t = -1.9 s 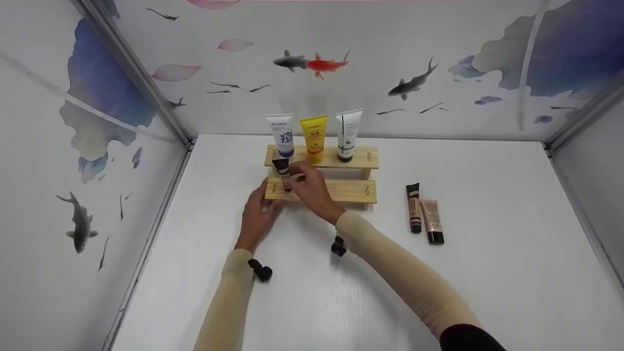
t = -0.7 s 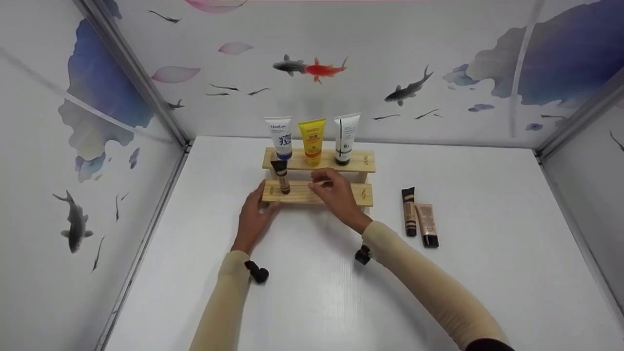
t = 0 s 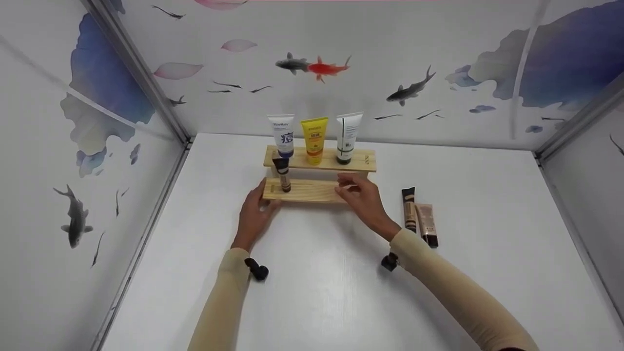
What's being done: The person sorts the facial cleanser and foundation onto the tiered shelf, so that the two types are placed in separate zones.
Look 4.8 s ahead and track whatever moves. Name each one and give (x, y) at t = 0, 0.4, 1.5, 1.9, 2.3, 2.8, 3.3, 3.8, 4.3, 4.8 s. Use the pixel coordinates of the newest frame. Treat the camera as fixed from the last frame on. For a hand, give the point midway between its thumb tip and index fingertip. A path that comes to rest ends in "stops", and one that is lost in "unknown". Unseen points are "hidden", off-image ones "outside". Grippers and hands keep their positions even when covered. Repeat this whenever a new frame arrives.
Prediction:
right hand: (340, 183) (354, 187) (401, 192) (411, 195) (421, 195) (431, 206) (431, 215) (429, 219) (428, 219) (436, 215)

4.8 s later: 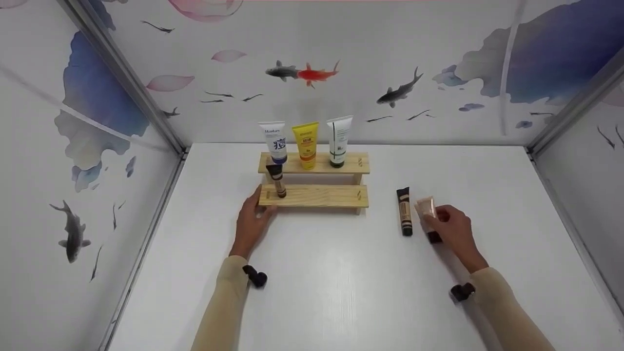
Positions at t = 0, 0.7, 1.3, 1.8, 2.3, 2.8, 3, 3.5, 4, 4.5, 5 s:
pinkish beige foundation tube: (429, 218) (429, 198) (415, 200) (405, 198) (395, 197) (387, 194) (383, 194) (373, 191) (368, 183) (354, 181) (338, 180)
right hand: (431, 214) (431, 196) (416, 198) (406, 197) (398, 195) (390, 193) (386, 192) (376, 189) (371, 182) (356, 178) (342, 178)

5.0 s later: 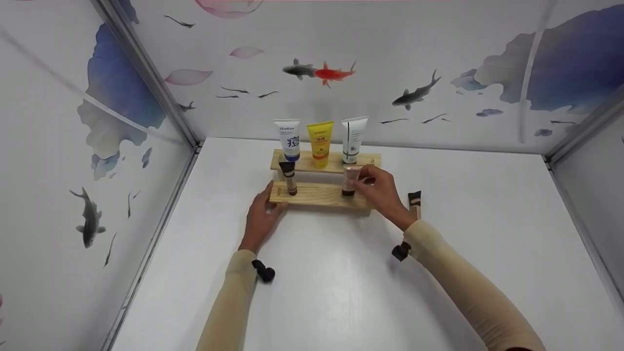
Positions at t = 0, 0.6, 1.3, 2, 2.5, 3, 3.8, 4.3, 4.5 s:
pinkish beige foundation tube: (350, 180) (334, 183) (319, 183) (312, 182) stops
right hand: (354, 179) (339, 182) (325, 183) (318, 183) (314, 183) (313, 184) (333, 188) (359, 190) (370, 192)

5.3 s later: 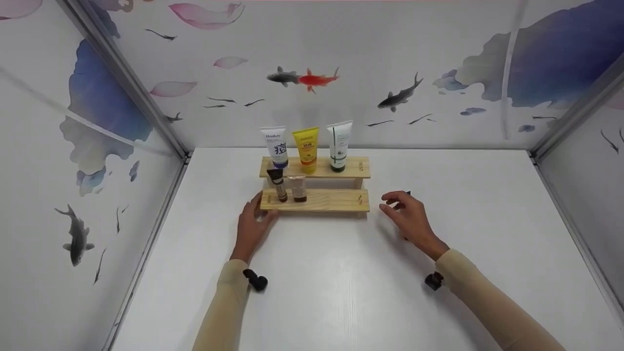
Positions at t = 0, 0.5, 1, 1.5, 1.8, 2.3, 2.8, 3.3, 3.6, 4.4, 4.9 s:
long tan foundation tube with black ends: (408, 194) (408, 194) (408, 194) (405, 216) (405, 215) (404, 215) (402, 215) (400, 212) (399, 211) (403, 204) (409, 203)
right hand: (385, 203) (394, 208) (403, 209) (409, 211) (410, 211) (410, 214) (409, 215) (407, 215) (405, 215) (413, 208) (417, 203)

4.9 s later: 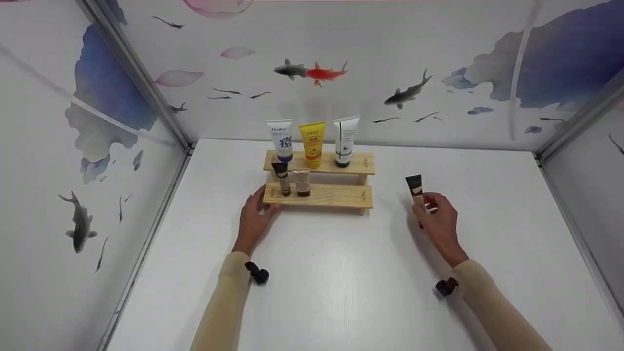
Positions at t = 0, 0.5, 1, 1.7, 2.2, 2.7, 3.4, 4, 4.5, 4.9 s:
long tan foundation tube with black ends: (418, 200) (420, 197) (420, 192) (418, 186) (410, 182) (399, 182) (383, 182) (371, 184) (360, 184) (354, 182)
right hand: (421, 202) (422, 197) (423, 192) (420, 186) (412, 184) (400, 183) (386, 184) (373, 185) (362, 185) (355, 184)

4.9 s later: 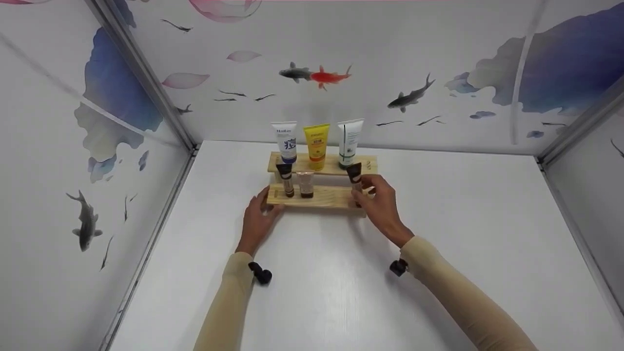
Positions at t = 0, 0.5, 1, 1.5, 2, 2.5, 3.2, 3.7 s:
long tan foundation tube with black ends: (357, 184) (348, 182) (341, 180) (334, 179) (327, 179) stops
right hand: (358, 186) (350, 183) (344, 182) (337, 180) (331, 180) stops

